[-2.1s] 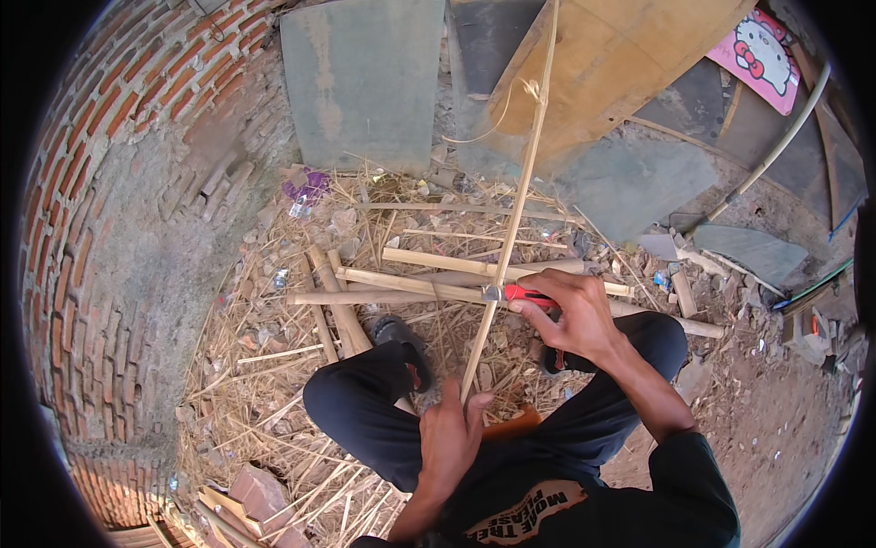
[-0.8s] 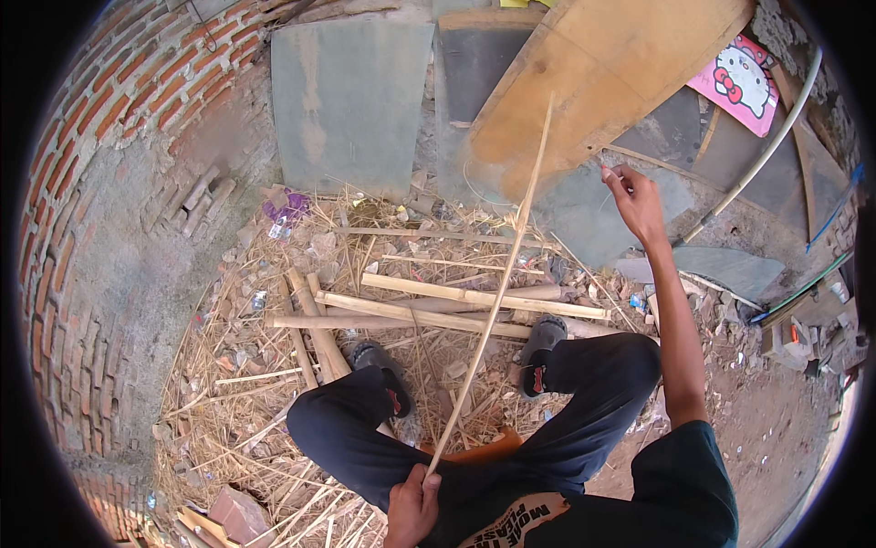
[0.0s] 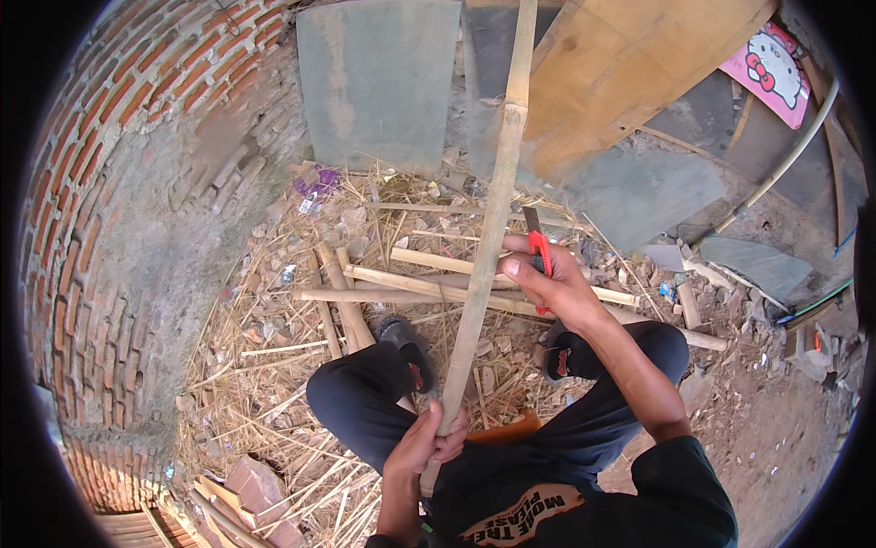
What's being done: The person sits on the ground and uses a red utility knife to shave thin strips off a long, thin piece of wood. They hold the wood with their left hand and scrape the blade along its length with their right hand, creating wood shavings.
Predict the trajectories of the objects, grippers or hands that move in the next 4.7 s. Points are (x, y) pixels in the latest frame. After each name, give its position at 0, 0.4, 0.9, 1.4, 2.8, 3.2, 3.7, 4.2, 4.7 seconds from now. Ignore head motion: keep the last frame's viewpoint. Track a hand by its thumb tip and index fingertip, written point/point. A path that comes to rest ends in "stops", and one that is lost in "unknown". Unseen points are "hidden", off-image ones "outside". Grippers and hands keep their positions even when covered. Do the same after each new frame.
long bamboo strip: (494, 226) (504, 234) (529, 211) (484, 189) (520, 183) (518, 186) (514, 188) (515, 201) (514, 208)
red utility knife: (541, 255) (541, 248) (569, 211) (519, 306) (500, 325) (504, 319) (503, 314) (517, 286) (536, 238)
left hand: (429, 396)/(455, 431) (434, 391)/(477, 412) (451, 418)/(426, 413) (471, 399)/(445, 414) (465, 385)/(464, 398) (460, 394)/(462, 400) (458, 401)/(456, 401) (457, 409)/(453, 412) (453, 423)/(450, 420)
right hand: (505, 262)/(495, 240) (496, 263)/(496, 230) (520, 214)/(534, 193) (503, 320)/(510, 290) (493, 340)/(497, 314) (492, 333)/(498, 311) (494, 328)/(500, 303) (508, 301)/(518, 277) (528, 250)/(535, 232)

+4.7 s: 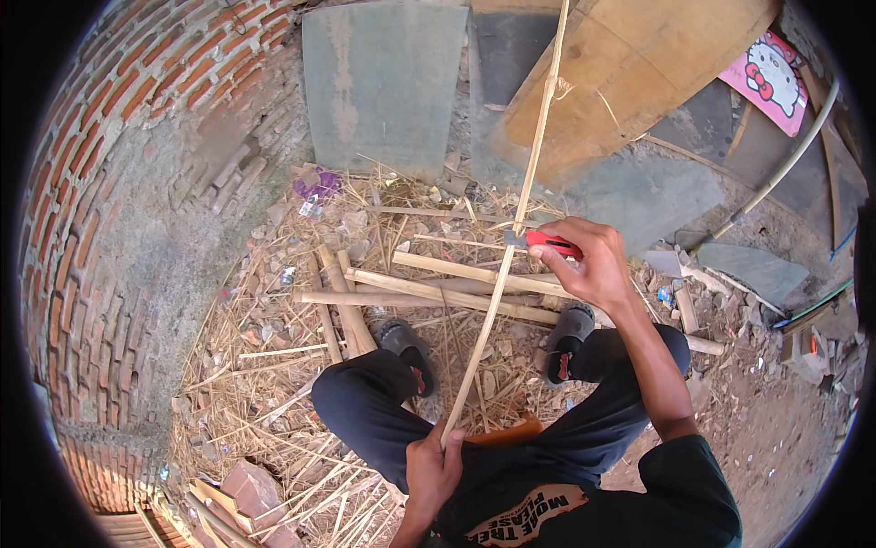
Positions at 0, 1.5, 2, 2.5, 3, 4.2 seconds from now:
long bamboo strip: (521, 212) (492, 192) (527, 192) (530, 185) (533, 187) (535, 204)
red utility knife: (545, 241) (554, 260) (540, 269) (503, 362) (492, 369) (541, 289)
left hand: (460, 426)/(456, 423) (442, 393)/(459, 428) (473, 375)/(471, 385) (490, 370)/(465, 372) (491, 368)/(460, 376) (464, 385)/(450, 403)
right hand: (537, 253)/(544, 235) (526, 270)/(516, 258) (498, 293)/(503, 249) (496, 378)/(501, 351) (490, 384)/(491, 357) (531, 302)/(536, 281)

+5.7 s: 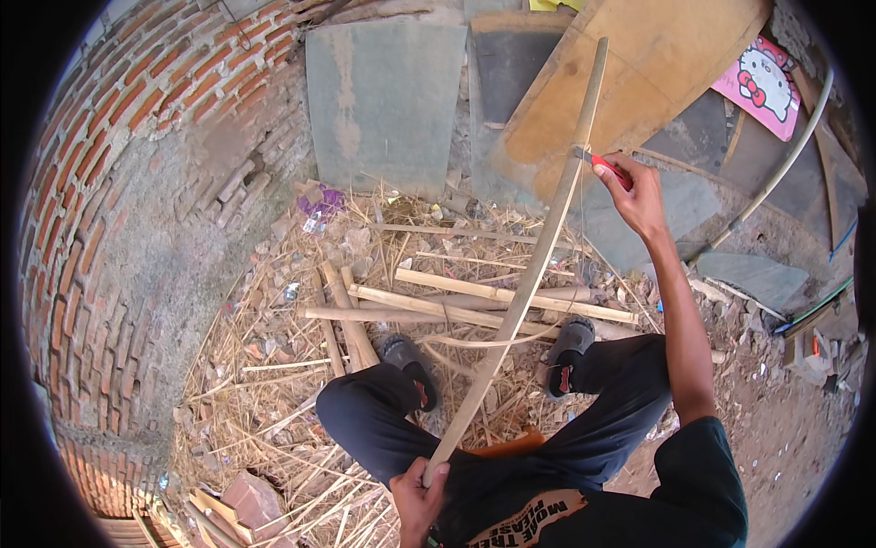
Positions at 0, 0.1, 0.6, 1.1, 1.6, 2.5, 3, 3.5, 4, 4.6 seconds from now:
long bamboo strip: (537, 267) (534, 268) (510, 270) (486, 267) (493, 273) (473, 311) (461, 316) (479, 329) (475, 341) (476, 354)
red utility knife: (604, 166) (599, 169) (579, 203) (526, 271) (526, 286) (499, 303) (492, 302) (526, 262) (525, 219) (552, 180)
left hand: (444, 460)/(433, 478) (445, 463)/(434, 481) (396, 483)/(393, 491) (388, 413)/(357, 381) (472, 383)/(466, 388) (457, 400)/(457, 413) (454, 401)/(453, 411) (459, 416)/(452, 418) (454, 436)/(448, 441) (450, 455)/(453, 472)
right hand: (595, 169)/(599, 165) (590, 172)/(597, 167) (568, 211)/(573, 197) (519, 284)/(524, 261) (522, 299)/(528, 277) (497, 313)/(505, 297) (488, 311)/(492, 295) (519, 270)/(525, 260) (519, 225)/(524, 221) (543, 182)/(554, 183)

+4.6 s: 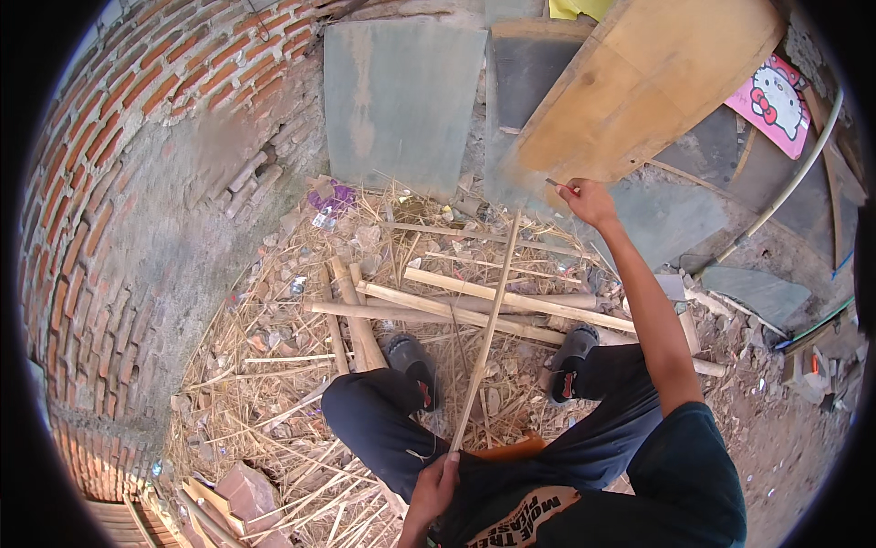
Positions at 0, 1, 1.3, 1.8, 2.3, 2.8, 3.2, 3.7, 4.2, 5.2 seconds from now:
long bamboo strip: (483, 356) (527, 281) (530, 285) (529, 294) (490, 279) (519, 281) (504, 287) (517, 288) (570, 257) (525, 206)
red utility knife: (565, 188) (595, 286) (579, 289) (588, 279) (570, 300) (562, 289) (619, 254) (551, 296) (610, 254) (498, 361)
left hand: (453, 455)/(455, 473) (482, 367)/(513, 399) (479, 373)/(512, 409) (473, 374)/(507, 413) (447, 362)/(484, 394) (464, 367)/(501, 392) (468, 383)/(482, 394) (481, 379)/(497, 381) (461, 437)/(457, 421) (467, 379)/(476, 385)
right hand: (557, 189)/(567, 190) (561, 294)/(572, 259) (538, 298)/(552, 267) (554, 291)/(558, 289) (547, 320)/(539, 292) (529, 291)/(527, 294) (586, 255)/(586, 258) (520, 301)/(511, 300) (578, 247)/(571, 268) (493, 378)/(501, 351)

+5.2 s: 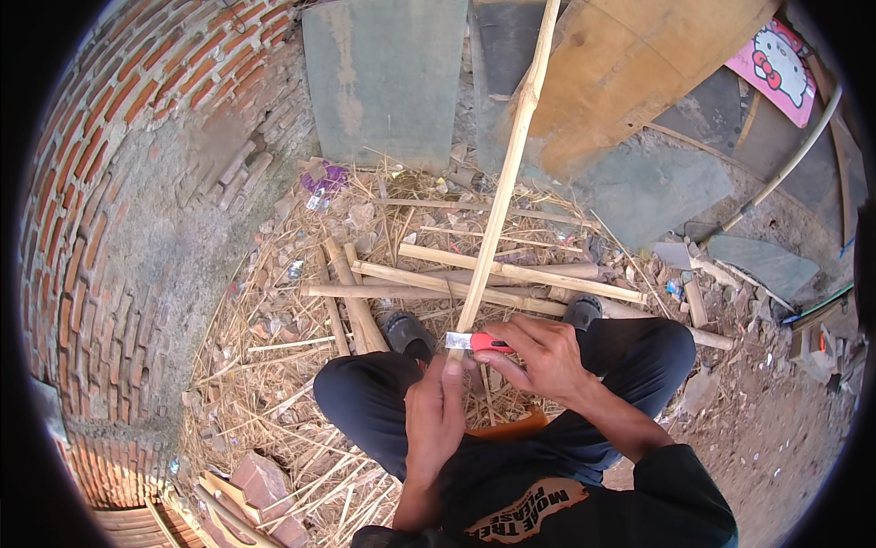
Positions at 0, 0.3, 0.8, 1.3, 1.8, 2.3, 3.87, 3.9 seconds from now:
long bamboo strip: (509, 175) (513, 177) (520, 184) (523, 190) (525, 196) (524, 201) (546, 210) (546, 211)
red utility knife: (486, 342) (483, 349) (495, 336) (498, 330) (507, 320) (512, 306) (569, 259) (569, 260)
left hand: (453, 362)/(465, 367) (462, 362)/(464, 365) (466, 366)/(464, 372) (465, 373)/(462, 376) (463, 382)/(459, 385) (460, 391)/(456, 395) (459, 399)/(463, 396) (459, 394)/(462, 388)
right hand: (481, 360)/(488, 332) (477, 366)/(484, 337) (489, 353)/(495, 327) (493, 346)/(498, 321) (499, 332)/(503, 309) (504, 320)/(509, 297) (529, 263)/(524, 264) (530, 263)/(525, 265)

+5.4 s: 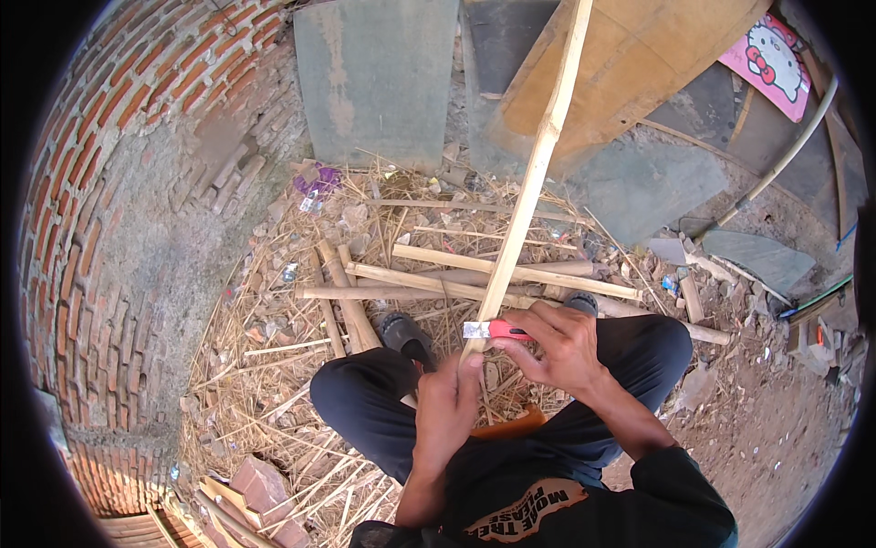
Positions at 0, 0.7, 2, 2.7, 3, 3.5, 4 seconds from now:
long bamboo strip: (534, 185) (528, 218) (533, 192) (528, 221) (524, 234) (525, 224) (523, 210)
red utility knife: (504, 330) (539, 260) (503, 341) (546, 265) (558, 219) (549, 229) (538, 255)
left hand: (474, 353)/(476, 380) (468, 389)/(471, 398) (477, 370)/(468, 377) (473, 395)/(463, 398) (467, 408)/(459, 413) (457, 409)/(460, 420) (483, 352)/(492, 342)
right hand: (497, 342)/(505, 319) (532, 272)/(539, 252) (495, 356)/(502, 332) (532, 278)/(540, 260) (542, 232)/(549, 218) (541, 237)/(550, 222) (528, 265)/(538, 244)

